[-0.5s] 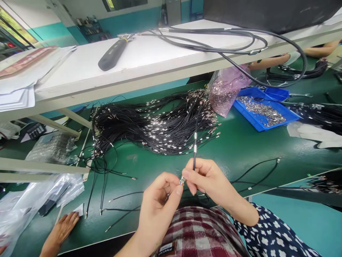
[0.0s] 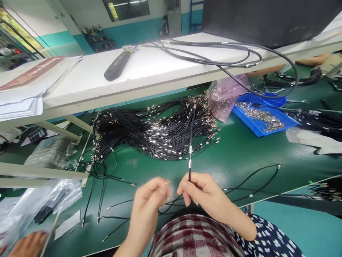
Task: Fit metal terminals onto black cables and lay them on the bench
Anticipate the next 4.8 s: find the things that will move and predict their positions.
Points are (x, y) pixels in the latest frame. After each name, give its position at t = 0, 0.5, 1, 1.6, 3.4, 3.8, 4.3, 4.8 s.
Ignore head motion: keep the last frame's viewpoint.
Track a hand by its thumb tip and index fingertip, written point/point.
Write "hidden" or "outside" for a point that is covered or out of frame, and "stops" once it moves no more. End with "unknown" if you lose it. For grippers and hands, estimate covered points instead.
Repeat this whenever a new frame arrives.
black cable with metal terminals: (189, 187) (147, 214) hidden hidden (196, 190) (194, 197) stops
black cable with metal terminals: hidden hidden hidden hidden (177, 160) (174, 163) (199, 191) (210, 211)
left hand: (166, 184)/(167, 197) (158, 158)/(164, 162) (176, 179)/(166, 185) (189, 201)/(181, 193) (126, 191)/(125, 193) (165, 158)/(167, 161) (194, 182)/(196, 184) (165, 161)/(171, 168)
right hand: (179, 186)/(179, 199) (173, 218)/(175, 234) (189, 200)/(180, 177) (175, 160)/(183, 178) (255, 154)/(254, 156) (181, 158)/(180, 163) (221, 163)/(228, 180) unknown

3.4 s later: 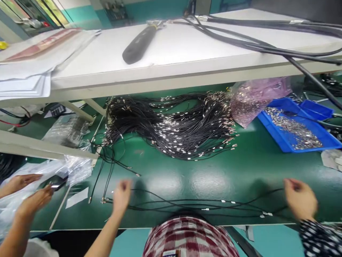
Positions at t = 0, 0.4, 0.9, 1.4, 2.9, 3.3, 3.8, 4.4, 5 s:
black cable with metal terminals: (208, 208) (206, 216) (206, 216) (206, 216) hidden hidden hidden hidden hidden
black cable with metal terminals: (184, 159) (181, 162) (207, 202) (218, 230) (222, 242) (223, 242) (216, 234) (201, 214) (178, 216)
left hand: (131, 181)/(130, 182) (173, 155)/(174, 159) (204, 193)/(205, 195) (176, 164)/(180, 172) (191, 221)/(197, 216) (194, 220)/(195, 220) (186, 212)/(192, 228) (152, 165)/(156, 165) (179, 198)/(181, 202)
right hand: (281, 175)/(279, 176) (189, 158)/(188, 164) (240, 179)/(244, 199) unknown

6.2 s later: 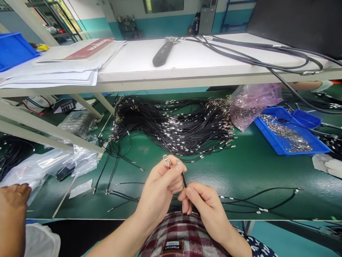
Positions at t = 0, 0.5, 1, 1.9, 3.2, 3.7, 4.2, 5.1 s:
black cable with metal terminals: (187, 194) (190, 195) (190, 193) (217, 206) (207, 206) (204, 202) (204, 202) hidden
black cable with metal terminals: hidden hidden hidden hidden (183, 162) (185, 161) (209, 211) (222, 173)
left hand: (183, 164)/(182, 172) (184, 165)/(184, 171) (181, 155)/(177, 166) (197, 179)/(206, 188) (121, 180)/(121, 182) (177, 154)/(178, 157) (212, 209)/(212, 214) unknown
right hand: (186, 189)/(180, 204) (189, 187)/(183, 202) (190, 187)/(184, 202) (198, 163)/(202, 175) unknown

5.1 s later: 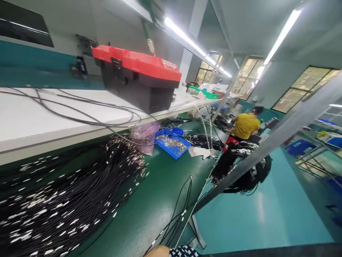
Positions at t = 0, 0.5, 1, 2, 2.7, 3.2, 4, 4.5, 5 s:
black cable with metal terminals: (123, 237) (118, 202) outside outside outside outside outside outside outside

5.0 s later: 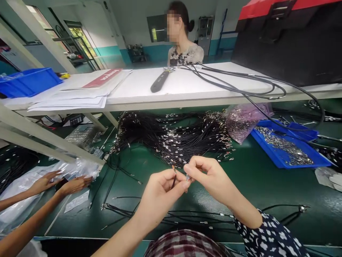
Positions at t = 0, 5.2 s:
black cable with metal terminals: (174, 186) (144, 227)
left hand: (192, 182)/(188, 187) (100, 209)/(99, 210)

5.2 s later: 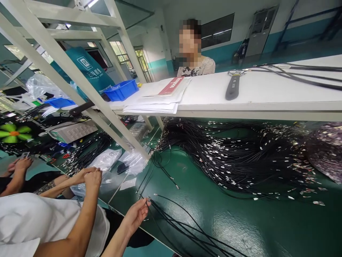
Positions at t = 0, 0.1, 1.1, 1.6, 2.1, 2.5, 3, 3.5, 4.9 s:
left hand: (148, 200)/(148, 200) (155, 196)/(154, 197) unknown

